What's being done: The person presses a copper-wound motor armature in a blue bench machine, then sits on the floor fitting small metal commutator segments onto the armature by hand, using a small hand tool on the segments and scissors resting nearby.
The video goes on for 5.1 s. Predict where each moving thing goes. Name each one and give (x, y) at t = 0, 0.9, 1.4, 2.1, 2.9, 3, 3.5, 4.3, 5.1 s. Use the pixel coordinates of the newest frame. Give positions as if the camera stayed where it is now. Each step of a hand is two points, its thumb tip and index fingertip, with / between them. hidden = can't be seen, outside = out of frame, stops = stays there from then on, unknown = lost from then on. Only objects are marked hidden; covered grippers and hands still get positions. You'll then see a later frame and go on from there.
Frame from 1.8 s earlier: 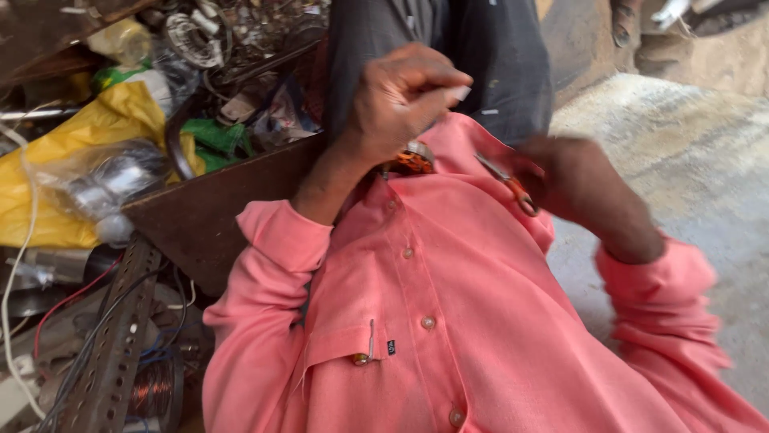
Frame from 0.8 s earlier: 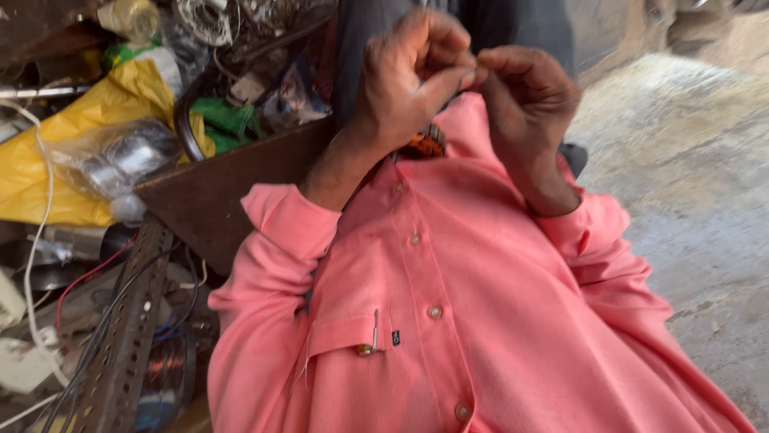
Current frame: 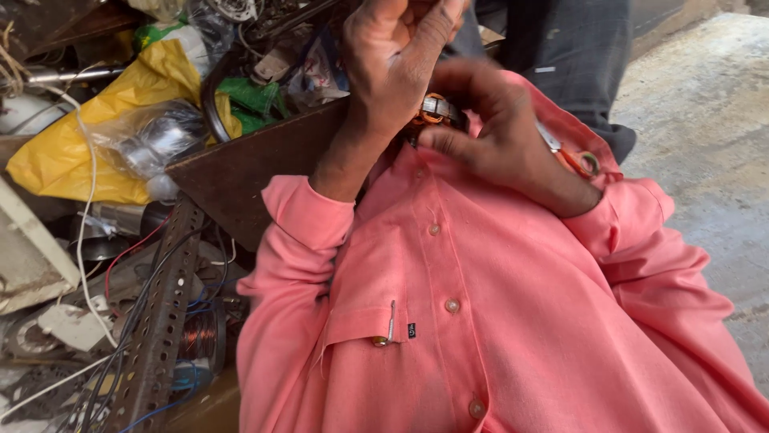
copper-wound motor armature with shaft: (435, 113) (417, 116) (418, 112) (416, 111) (425, 121) (424, 118) (416, 122) (362, 123) (365, 96)
small white insulation piece: (468, 72) (418, 129) (425, 122) (427, 121) (428, 129) (429, 124) (426, 122) hidden hidden
left hand: (456, 4)/(454, 1) (409, 137)/(415, 129) (420, 134)/(420, 122) (429, 142)/(425, 124) (425, 133)/(420, 99) (422, 126)/(420, 99) (412, 122)/(409, 109) (355, 109)/(345, 98) (345, 117)/(345, 97)
right hand: (430, 128)/(431, 74) (436, 134)/(428, 105) (434, 133)/(435, 106) (433, 132)/(433, 104) (430, 142)/(436, 112) (430, 137)/(436, 109) (424, 137)/(424, 116) (381, 111)/(378, 102) (397, 94)/(395, 72)

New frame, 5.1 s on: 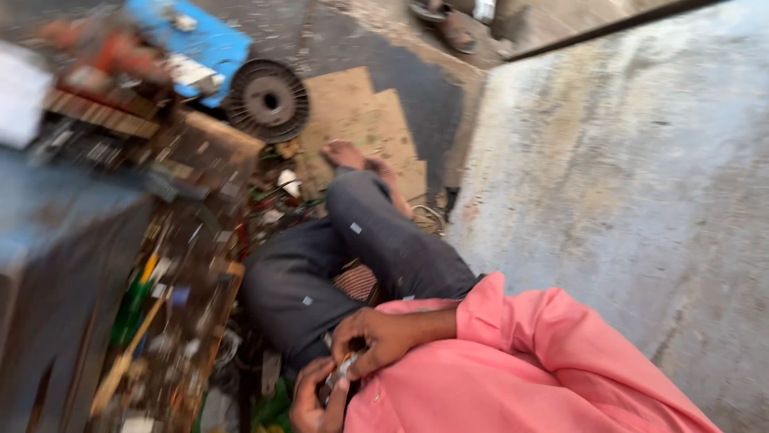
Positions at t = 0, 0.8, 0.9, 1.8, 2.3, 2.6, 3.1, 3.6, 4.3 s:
copper-wound motor armature with shaft: (339, 375) (346, 357) (346, 360) (361, 368) (375, 374) (374, 383) (368, 394) (374, 388) (375, 383)
small white insulation piece: hidden hidden hidden (316, 423) (299, 392) (289, 373) hidden hidden hidden
left hand: (340, 379)/(330, 368) (356, 381)/(346, 372) (358, 381)/(351, 376) (309, 420)/(307, 418) (352, 360)/(365, 343) (286, 371)/(283, 362) (371, 416)/(366, 424) (389, 411)/(387, 414) (352, 370)/(351, 371)
right hand: (353, 378)/(342, 365) (353, 354)/(338, 338) (353, 353)/(337, 338) (371, 355)/(357, 336) outside/(384, 430) (379, 391)/(365, 373) (387, 383)/(362, 373) (390, 385)/(375, 374) (392, 392)/(369, 369)

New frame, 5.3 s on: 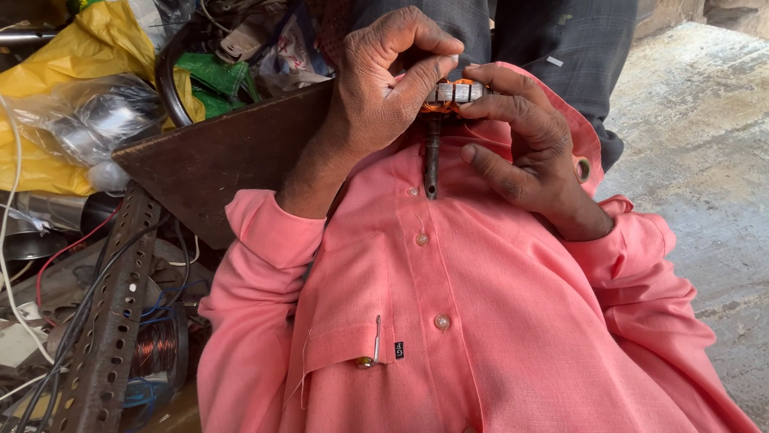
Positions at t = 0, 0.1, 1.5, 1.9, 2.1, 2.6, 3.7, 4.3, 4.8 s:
copper-wound motor armature with shaft: (447, 95) (447, 94) (436, 99) (436, 97) (442, 97) (443, 102) (436, 110) (435, 104) (439, 98)
small white insulation piece: (454, 59) (454, 58) hidden (437, 115) (438, 106) (438, 130) (440, 126) (437, 117) (440, 113)
left hand: (449, 57)/(449, 53) (450, 56)/(449, 52) (376, 151)/(380, 144) (424, 122)/(427, 111) (429, 113)/(436, 98) (420, 135)/(432, 129) (427, 140)/(439, 132) (430, 131)/(438, 120) (428, 125)/(440, 114)
right hand: (463, 153)/(466, 114) (464, 155)/(466, 112) (454, 120)/(461, 91) (453, 119)/(452, 87) (453, 120)/(452, 86) (447, 126)/(446, 93) (444, 133)/(446, 106) (438, 133)/(447, 91) (452, 152)/(456, 117)

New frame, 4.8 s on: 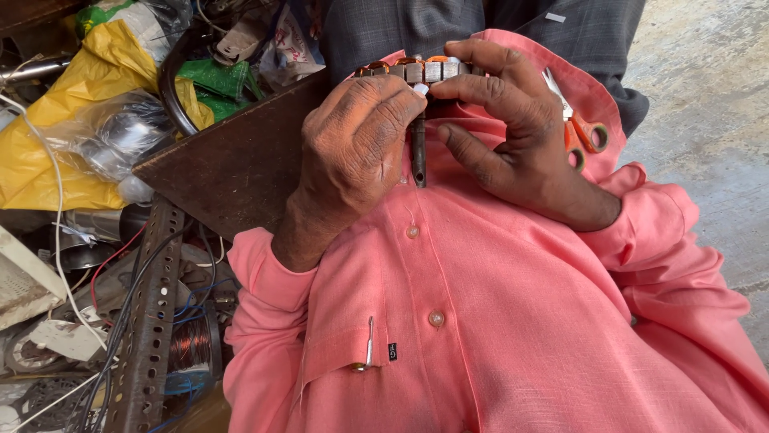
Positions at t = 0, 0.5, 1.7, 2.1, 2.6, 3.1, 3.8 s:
copper-wound motor armature with shaft: (419, 73) (406, 84) (400, 90) (401, 87) (387, 122) (400, 104) (387, 86)
left hand: (410, 105)/(419, 92) (408, 111)/(417, 98) (417, 87)/(406, 57) (406, 73)/(394, 56) (423, 158)/(409, 117) (426, 153)/(417, 113) (404, 98)/(390, 67)
right hand: (445, 130)/(442, 92) (459, 138)/(428, 102) (427, 93)/(435, 61) (421, 88)/(423, 52) (445, 148)/(451, 93) (436, 139)/(443, 100) (433, 117)/(437, 73)

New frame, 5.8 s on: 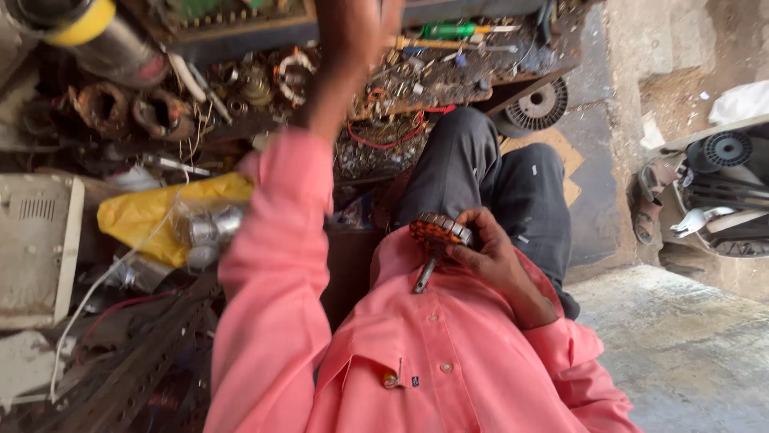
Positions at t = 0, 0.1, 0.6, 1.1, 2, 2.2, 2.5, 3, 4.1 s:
copper-wound motor armature with shaft: (441, 232) (446, 234) (472, 247) stops
orange-handled scissors: hidden hidden (519, 288) (518, 293) (494, 253) (499, 255) (495, 253) (507, 255) (551, 298)
small white insulation piece: hidden hidden hidden (484, 208) (492, 220) (494, 222) (493, 221) (500, 222) (502, 232)
left hand: (396, 18)/(389, 12) (438, 78)/(432, 73) (481, 194)/(483, 188) (481, 204)/(478, 188) (487, 216)/(480, 198) (490, 217)/(482, 199) (490, 217)/(482, 199) (498, 221)/(493, 202) (496, 230)/(502, 217)
right hand: (449, 252)/(457, 227) (446, 253)/(453, 228) (521, 317)/(523, 309) (526, 311)/(520, 287) (486, 276)/(489, 238) (486, 279)/(490, 241) (485, 280)/(491, 239) (498, 283)/(505, 248) (513, 263)/(519, 253)

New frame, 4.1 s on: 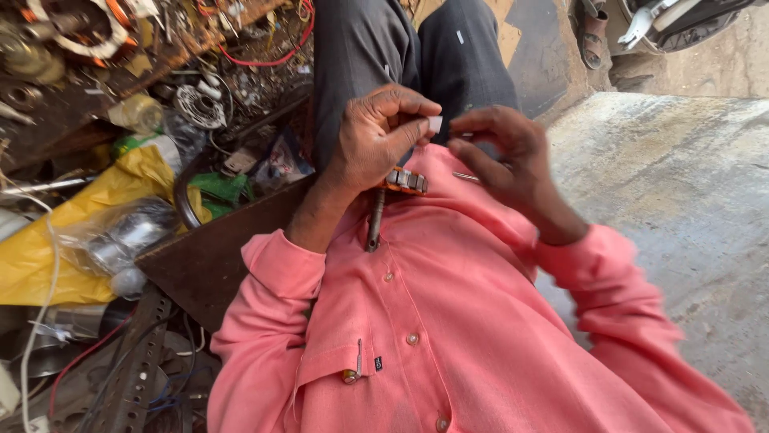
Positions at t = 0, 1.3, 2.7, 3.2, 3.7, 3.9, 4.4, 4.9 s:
copper-wound motor armature with shaft: (400, 182) (400, 182) (379, 168) stops
small white insulation piece: (435, 124) (428, 123) (383, 182) (385, 189) (387, 181) stops
left hand: (427, 124)/(430, 106) (426, 123)/(408, 100) (380, 200)/(383, 185) (373, 198)/(379, 191) (378, 193)/(384, 186) stops
right hand: (458, 155)/(461, 141) (433, 128)/(434, 117) (402, 189)/(392, 162) (401, 193)/(392, 167) (394, 190)/(394, 168) stops

